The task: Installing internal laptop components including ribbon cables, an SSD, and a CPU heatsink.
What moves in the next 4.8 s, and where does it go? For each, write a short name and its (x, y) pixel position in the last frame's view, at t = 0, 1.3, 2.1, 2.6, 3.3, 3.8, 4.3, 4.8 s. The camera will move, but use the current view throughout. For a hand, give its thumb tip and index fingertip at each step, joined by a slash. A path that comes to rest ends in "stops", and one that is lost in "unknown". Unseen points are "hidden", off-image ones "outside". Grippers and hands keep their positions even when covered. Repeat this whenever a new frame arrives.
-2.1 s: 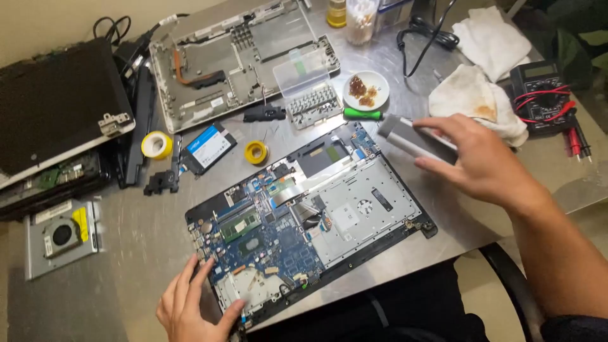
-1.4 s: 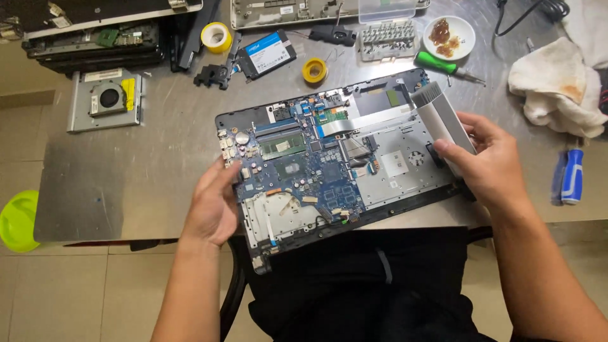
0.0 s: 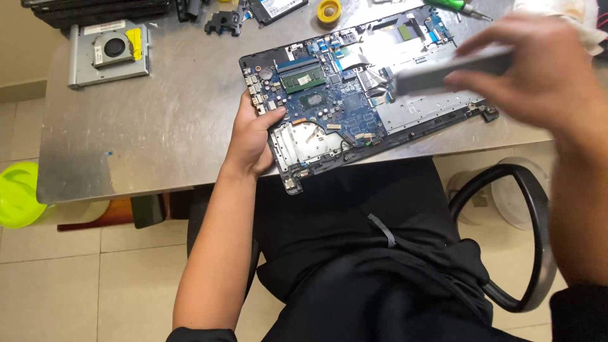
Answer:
open laptop chassis with blue motherboard: (361, 90) (372, 79) stops
grey and white bar-shaped device: (456, 72) (482, 38) stops
left hand: (282, 110)/(268, 82) (355, 135)/(354, 112) (352, 132)/(353, 131) (348, 129)/(352, 130) stops
right hand: (447, 82)/(458, 52) (433, 119)/(443, 113) (369, 128)/(370, 125) (362, 129)/(363, 130) (362, 130)/(363, 127) (363, 129)/(366, 126) (364, 129)/(368, 130) (362, 128)/(363, 124)

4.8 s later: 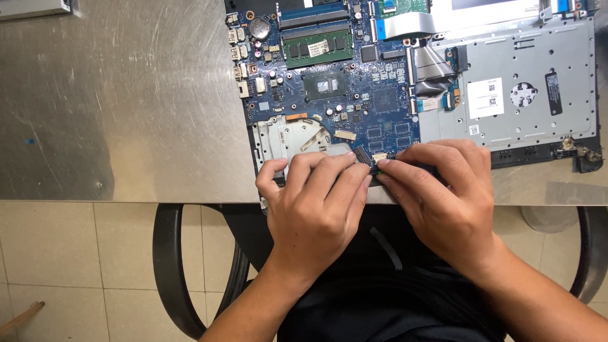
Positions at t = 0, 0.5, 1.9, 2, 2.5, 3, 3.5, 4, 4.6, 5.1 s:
left hand: (362, 167)/(364, 169) (362, 166)/(358, 175) (357, 179)/(349, 182) (361, 185)/(352, 186) (350, 180)/(359, 186) (357, 182)/(362, 176) (355, 185)/(363, 175) (353, 190)/(367, 177) (351, 189)/(365, 176) (353, 190)/(358, 176)
right hand: (381, 167)/(383, 162) (381, 167)/(390, 160) (377, 153)/(399, 153) (381, 152)/(397, 151) (382, 165)/(395, 160) (382, 173)/(390, 157) (382, 168)/(393, 160) (385, 160)/(393, 158) (388, 148)/(393, 159) (395, 165)/(385, 148)

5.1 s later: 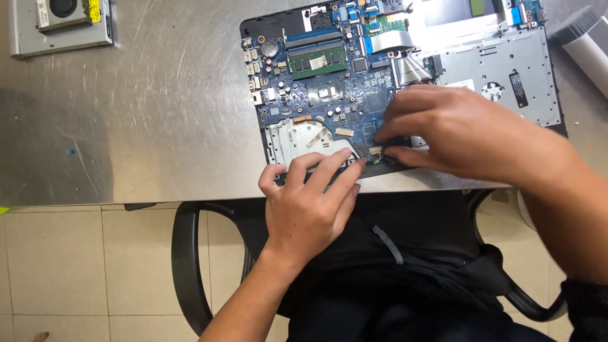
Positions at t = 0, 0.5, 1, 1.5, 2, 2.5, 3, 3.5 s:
left hand: (354, 177)/(358, 164) (288, 162)/(281, 144) (239, 130)/(232, 110) (241, 128)/(233, 112) (241, 128)/(233, 112) (242, 129)/(234, 112) (239, 129)/(233, 113) (261, 150)/(251, 110)
right hand: (388, 154)/(379, 140) (378, 155)/(381, 150) (382, 151)/(392, 149) (379, 149)/(396, 149) (382, 152)/(392, 149) (377, 148)/(385, 151) (377, 158)/(377, 130) (530, 129)/(554, 97)

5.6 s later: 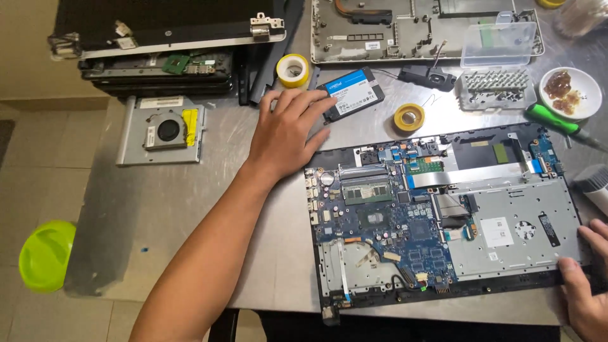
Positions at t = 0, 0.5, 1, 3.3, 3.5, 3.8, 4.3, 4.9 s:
Crucial SSD with ribbon cable: (350, 93) (350, 92) (353, 93) (303, 291) (310, 288) (283, 255) (414, 230) (462, 179)
left hand: (326, 131)/(332, 102) (332, 128)/(326, 112) (349, 120)/(343, 53) outside/(272, 273) (349, 331)/(283, 282) (308, 301)/(258, 245) (462, 283)/(397, 244) (460, 191)/(409, 195)

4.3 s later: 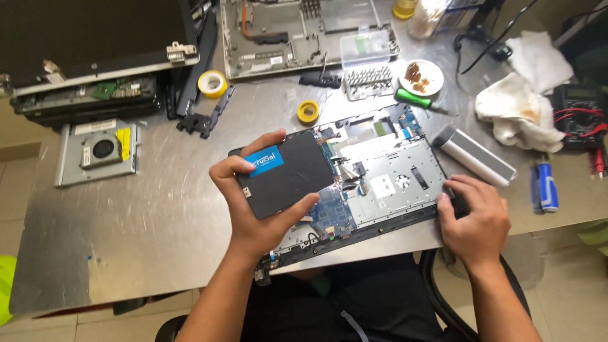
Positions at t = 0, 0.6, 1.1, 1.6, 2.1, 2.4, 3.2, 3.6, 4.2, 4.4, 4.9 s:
Crucial SSD with ribbon cable: (287, 173) (338, 146) (329, 102) (320, 118) (333, 134) (364, 111) (368, 134) stops
left hand: (313, 196)/(253, 170) (318, 143)/(289, 154) (289, 129)/(282, 98) (288, 150)/(289, 111) (304, 162)/(303, 118) (286, 135)/(266, 96) (299, 153)/(296, 131) (301, 153)/(298, 132) (301, 155)/(300, 134) stops
right hand: (443, 194)/(445, 183) (355, 164)/(341, 157) (350, 99)/(356, 103) (327, 134)/(325, 125) (333, 161)/(330, 129) (361, 144)/(351, 89) (371, 160)/(348, 122) (357, 161)/(344, 123) (353, 160)/(345, 123) stops

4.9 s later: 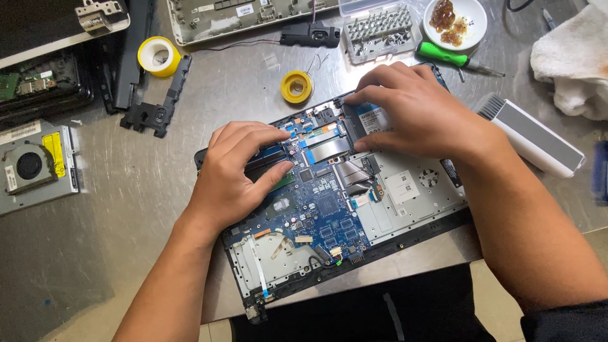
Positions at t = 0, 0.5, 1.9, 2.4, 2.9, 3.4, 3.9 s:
Crucial SSD with ribbon cable: (375, 119) (373, 118) (397, 101) stops
left hand: (290, 164)/(285, 138) (290, 164)/(285, 139) (296, 171)/(295, 141) (300, 176)/(300, 139) (301, 176)/(300, 139) (302, 176)/(298, 141) (302, 175)/(302, 132)
right hand: (358, 151)/(348, 103) (345, 151)/(349, 104) (334, 137)/(320, 127) (321, 141)/(309, 132) (322, 143)/(310, 130) (316, 142)/(318, 134) (313, 134)/(319, 130)

